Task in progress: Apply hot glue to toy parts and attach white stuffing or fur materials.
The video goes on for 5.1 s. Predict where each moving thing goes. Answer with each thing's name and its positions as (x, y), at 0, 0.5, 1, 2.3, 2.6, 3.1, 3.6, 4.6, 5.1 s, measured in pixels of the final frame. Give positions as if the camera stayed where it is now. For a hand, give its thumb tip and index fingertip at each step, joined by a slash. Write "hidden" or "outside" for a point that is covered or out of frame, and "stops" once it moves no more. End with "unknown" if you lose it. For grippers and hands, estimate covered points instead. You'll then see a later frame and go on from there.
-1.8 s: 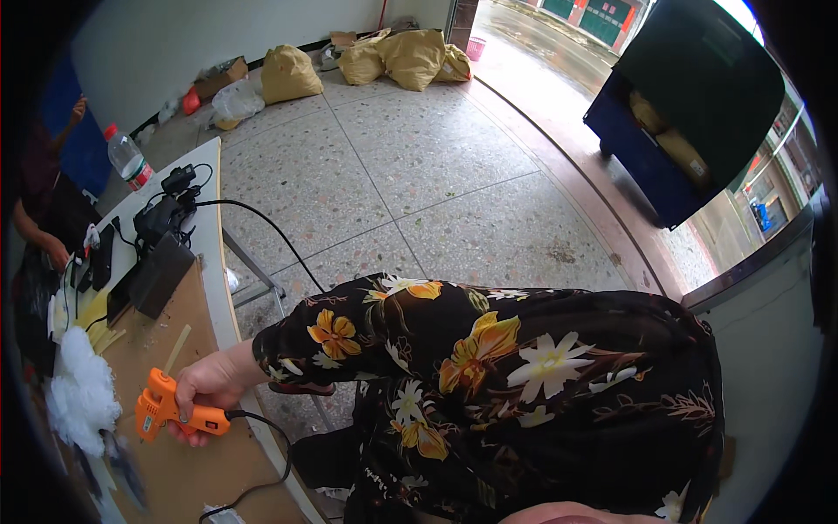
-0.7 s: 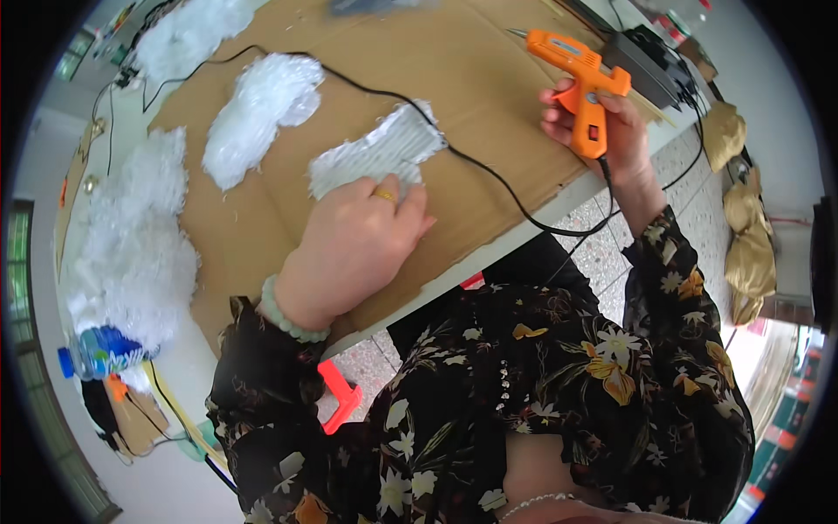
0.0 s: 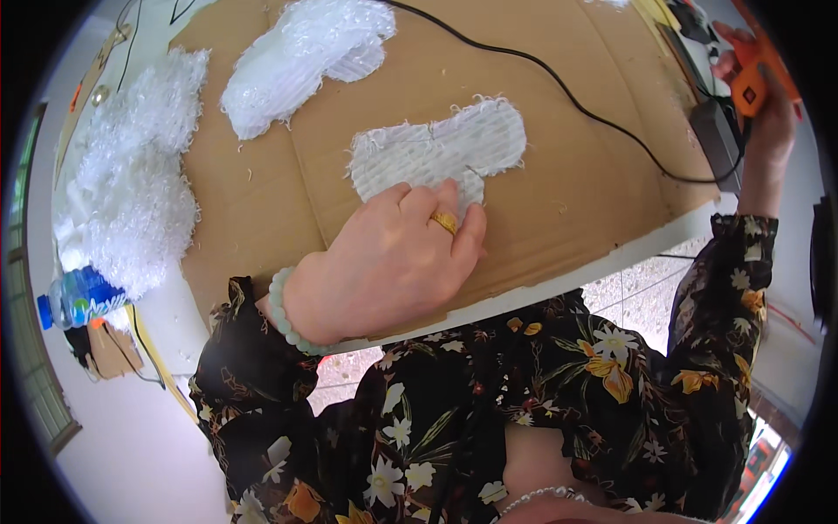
orange hot glue gun: (762, 68) (660, 150) (546, 144) (544, 112) (527, 110) (531, 110) (558, 108) stops
left hand: (444, 251)/(464, 208) (476, 287)/(480, 243) (477, 281)/(495, 234) (461, 266)/(470, 223) (463, 270)/(473, 227) (464, 268)/(470, 231) (466, 278)/(475, 230) stops

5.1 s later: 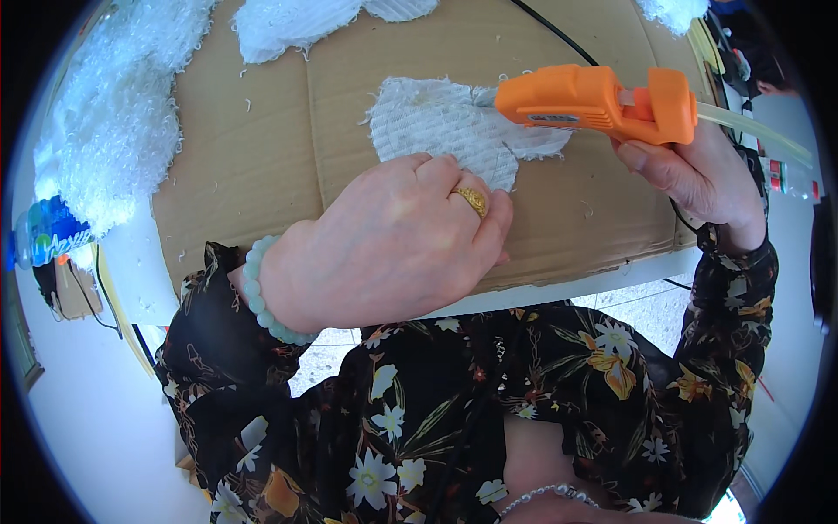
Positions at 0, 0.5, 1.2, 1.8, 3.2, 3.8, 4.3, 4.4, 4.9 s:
orange hot glue gun: (593, 103) (621, 116) (621, 113) (629, 111) (635, 111) (649, 129) (601, 107) (597, 105) (630, 117)
left hand: (461, 256)/(478, 204) (460, 260)/(480, 207) (464, 259)/(482, 208) (474, 253)/(486, 200) (458, 259)/(486, 206) (461, 253)/(491, 200) (450, 256)/(479, 204) (442, 251)/(476, 204) (454, 243)/(491, 191)
right hand: (628, 160)/(612, 114) (656, 167)/(635, 124) (650, 164)/(640, 132) (654, 162)/(644, 124) (661, 161)/(649, 127) (672, 178)/(656, 134) (630, 165)/(620, 127) (624, 163)/(613, 126) (657, 167)/(639, 128)

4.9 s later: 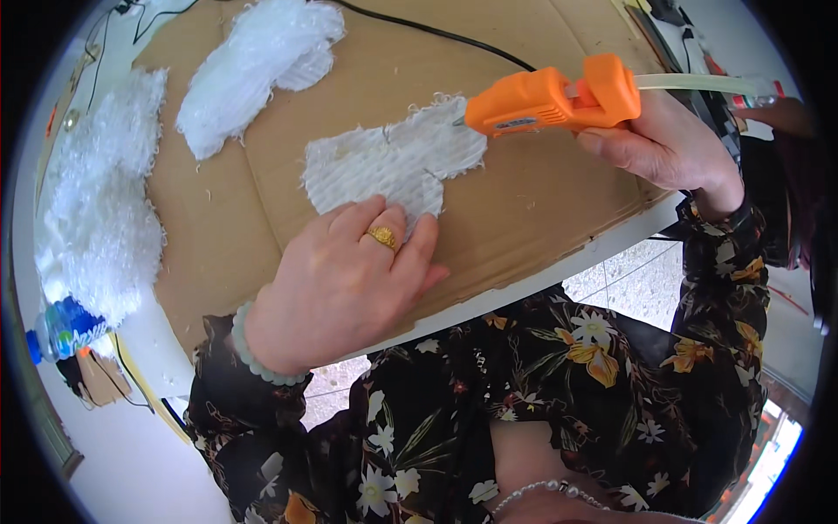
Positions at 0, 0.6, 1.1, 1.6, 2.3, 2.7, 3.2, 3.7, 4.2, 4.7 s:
orange hot glue gun: (550, 102) (563, 118) (554, 102) (554, 101) (564, 111) (573, 126) (579, 117) (563, 103) (558, 97) (570, 120)
right hand: (589, 146)/(566, 108) (599, 170)/(574, 119) (586, 151)/(568, 105) (588, 151)/(567, 106) (596, 158)/(580, 122) (606, 173)/(600, 146) (618, 164)/(589, 117) (596, 150)/(572, 107) (589, 144)/(563, 93) (608, 171)/(577, 107)

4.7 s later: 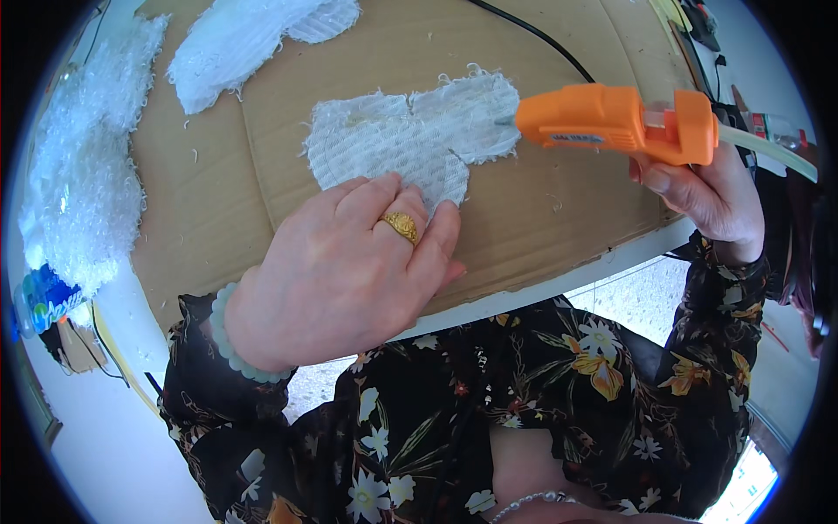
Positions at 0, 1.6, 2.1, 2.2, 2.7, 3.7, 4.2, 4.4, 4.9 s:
orange hot glue gun: (615, 123) (633, 117) (620, 144) (616, 145) (599, 148) (598, 140) (590, 147) (593, 150) (594, 131)
right hand: (647, 184)/(623, 111) (653, 175)/(634, 121) (648, 199)/(630, 134) (645, 198)/(627, 134) (635, 208)/(616, 150) (634, 196)/(612, 147) (623, 208)/(600, 150) (622, 215)/(602, 157) (634, 192)/(608, 124)

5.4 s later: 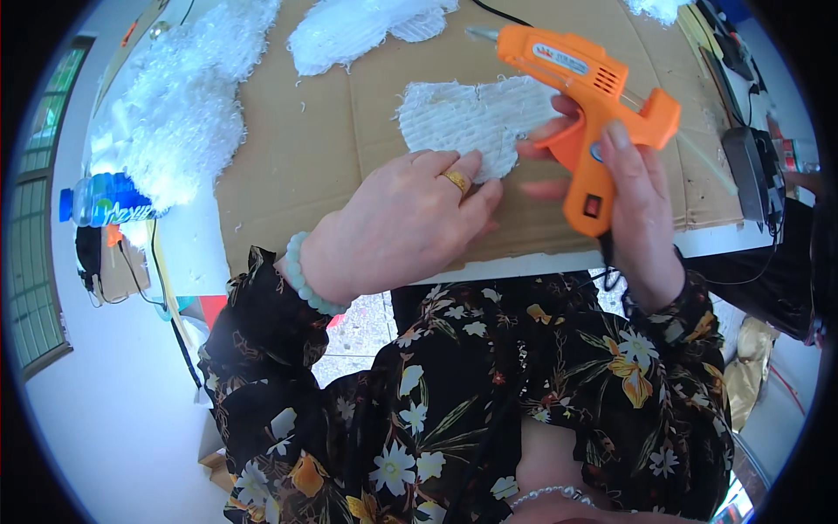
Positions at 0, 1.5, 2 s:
orange hot glue gun: (592, 94) (551, 80) (556, 84)
left hand: (483, 217)/(499, 182) (449, 86)/(445, 74) (475, 137)/(479, 104)
right hand: (619, 120)/(563, 101) (558, 99)/(512, 78) (566, 103)/(520, 80)

